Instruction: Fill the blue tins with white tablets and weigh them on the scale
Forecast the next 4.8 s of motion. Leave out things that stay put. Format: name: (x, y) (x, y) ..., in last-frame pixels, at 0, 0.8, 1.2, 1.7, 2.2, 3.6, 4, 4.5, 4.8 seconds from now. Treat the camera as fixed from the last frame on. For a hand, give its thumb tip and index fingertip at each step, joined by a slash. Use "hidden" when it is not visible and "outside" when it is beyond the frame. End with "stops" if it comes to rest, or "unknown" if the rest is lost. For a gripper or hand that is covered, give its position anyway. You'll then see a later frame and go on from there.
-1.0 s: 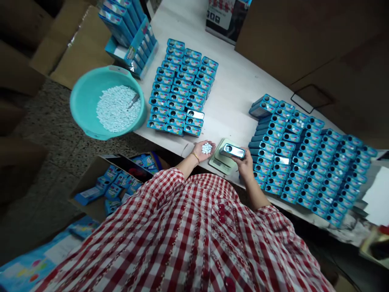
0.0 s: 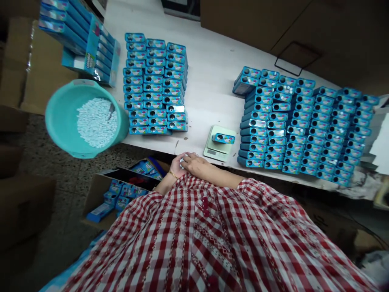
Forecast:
handful of white tablets: (182, 162) (192, 151) (189, 151) (190, 155) (189, 157) (189, 152) (191, 150) (185, 150) (185, 151)
left hand: (186, 154)/(189, 154) (192, 145)/(194, 144) (188, 145)/(190, 143) (190, 148)/(193, 146) (190, 149)/(195, 147) (189, 145)/(191, 144) (192, 144)/(195, 142) (185, 144)/(188, 142) (185, 144)/(188, 142)
right hand: (186, 166)/(183, 166) (220, 139)/(216, 136) (229, 135)/(224, 134) (206, 153)/(201, 148) (195, 159)/(192, 158) (227, 135)/(227, 134) (219, 139)/(218, 137) (242, 135)/(241, 131) (233, 140)/(237, 130)

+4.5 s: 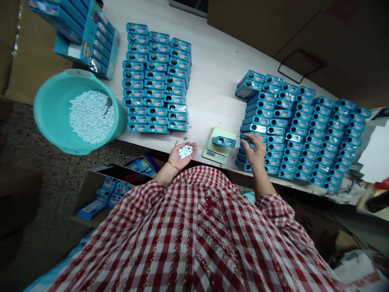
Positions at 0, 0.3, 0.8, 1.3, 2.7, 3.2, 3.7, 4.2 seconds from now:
blue tin: (224, 142) (224, 142) (222, 119) (199, 59) stops
blue tin: (249, 87) (249, 87) (249, 87) (249, 87) (249, 87) (220, 140) stops
handful of white tablets: (185, 151) (185, 152) (181, 149) (172, 153) (180, 154) (184, 154) (186, 152) (165, 137)
left hand: (185, 144)/(188, 143) (185, 145)/(188, 144) (181, 143)/(183, 140) (171, 149)/(171, 145) (180, 148)/(182, 146) (183, 147)/(187, 144) (186, 146)/(189, 144) (158, 127)/(162, 126)
right hand: (243, 140)/(243, 135) (234, 144)/(238, 134) (225, 125)/(225, 116) (212, 65)/(209, 51) (236, 147)/(235, 138) (228, 147)/(228, 133) (227, 148)/(226, 132) (223, 147)/(222, 138)

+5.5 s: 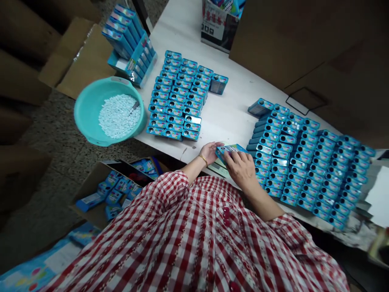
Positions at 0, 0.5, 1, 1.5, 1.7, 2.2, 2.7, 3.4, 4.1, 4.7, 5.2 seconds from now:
blue tin: (231, 152) (231, 156) (230, 155) (230, 155) (230, 155) (230, 155) (214, 95) stops
blue tin: (261, 107) (261, 107) (261, 107) (261, 107) (261, 107) (261, 107) (261, 107) (236, 138) (230, 156) stops
few white tablets: hidden (214, 152) (202, 156) (201, 155) (200, 154) (199, 153) (189, 154) (196, 154) (196, 158) (200, 156) hidden
left hand: (216, 143)/(220, 143) (214, 145)/(218, 145) (201, 150)/(205, 149) (199, 148)/(203, 147) (199, 147)/(203, 146) (198, 147)/(202, 146) (187, 148)/(190, 145) (196, 148)/(199, 145) (198, 157)/(199, 150) (202, 155)/(204, 151) (224, 156)/(232, 157)
right hand: (227, 160)/(224, 151) (235, 162)/(234, 153) (231, 163)/(237, 150) (235, 163)/(246, 149) (233, 164)/(242, 150) (232, 160)/(235, 153) (221, 98)/(220, 89) (240, 141)/(239, 131) (250, 163)/(249, 157) (234, 162)/(239, 150) (240, 165)/(241, 157)

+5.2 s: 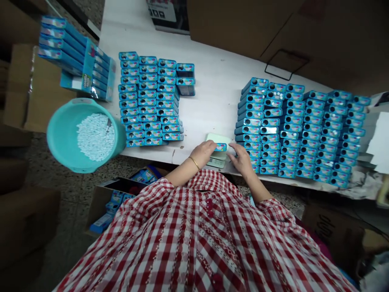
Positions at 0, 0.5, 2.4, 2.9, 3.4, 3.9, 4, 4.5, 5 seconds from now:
handful of white tablets: hidden hidden (144, 159) (195, 165) (198, 156) (185, 162) (186, 161) (194, 161) (201, 160)
left hand: (209, 150)/(217, 149) (207, 144)/(211, 141) (143, 149)/(144, 155) (197, 157)/(201, 156) (196, 151)/(200, 147) (182, 156)/(184, 151) (183, 156)/(185, 151) (193, 155)/(196, 149) (200, 154)/(204, 148)
right hand: (228, 154)/(228, 145) (233, 154)/(230, 148) (191, 173)/(186, 170) (202, 170)/(197, 169) (212, 150)/(209, 149) (228, 142)/(224, 141) (227, 143)/(224, 139) (210, 159)/(204, 154) (209, 157)/(208, 157)

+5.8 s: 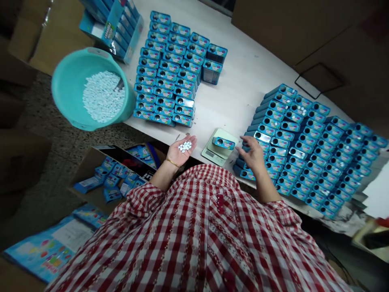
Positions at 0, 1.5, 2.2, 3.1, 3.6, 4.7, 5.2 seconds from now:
blue tin: (224, 144) (224, 144) (224, 135) (208, 81) stops
blue tin: (246, 175) (246, 175) (246, 175) (246, 175) (245, 174) (230, 145) (230, 145)
handful of white tablets: (185, 146) (179, 145) (174, 142) (191, 145) (199, 146) (193, 147) (190, 145)
left hand: (185, 140)/(189, 135) (178, 139)/(183, 135) (173, 135)/(177, 130) (205, 144)/(205, 141) (208, 142)/(208, 141) (194, 141)/(199, 138) (189, 139)/(195, 137)
right hand: (237, 147)/(239, 138) (237, 145)/(241, 133) (227, 139)/(226, 131) (249, 176)/(248, 171) (247, 181)/(242, 175) (243, 155)/(249, 144) (231, 154)/(240, 142)

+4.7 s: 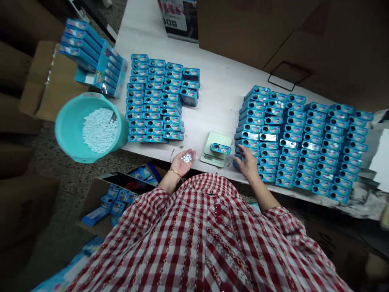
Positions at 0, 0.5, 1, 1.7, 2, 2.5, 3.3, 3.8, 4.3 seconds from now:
blue tin: (221, 149) (222, 149) (207, 142) (214, 142) (217, 143) (222, 144) stops
handful of white tablets: (187, 158) (184, 157) (198, 145) (205, 146) (206, 146) (202, 145) (172, 169) (182, 169) hidden
left hand: (187, 152)/(191, 149) (182, 151)/(187, 148) (199, 139)/(204, 137) (210, 137)/(212, 137) (209, 138)/(210, 137) (203, 138)/(204, 137) (171, 162)/(170, 160) (185, 162)/(184, 161) unknown
right hand: (235, 156)/(238, 145) (225, 157)/(231, 145) (209, 154)/(198, 148) (212, 154)/(202, 148) (216, 154)/(205, 147) (226, 148)/(228, 140) (191, 126)/(190, 125) (184, 171)/(183, 170) (192, 174)/(189, 175)

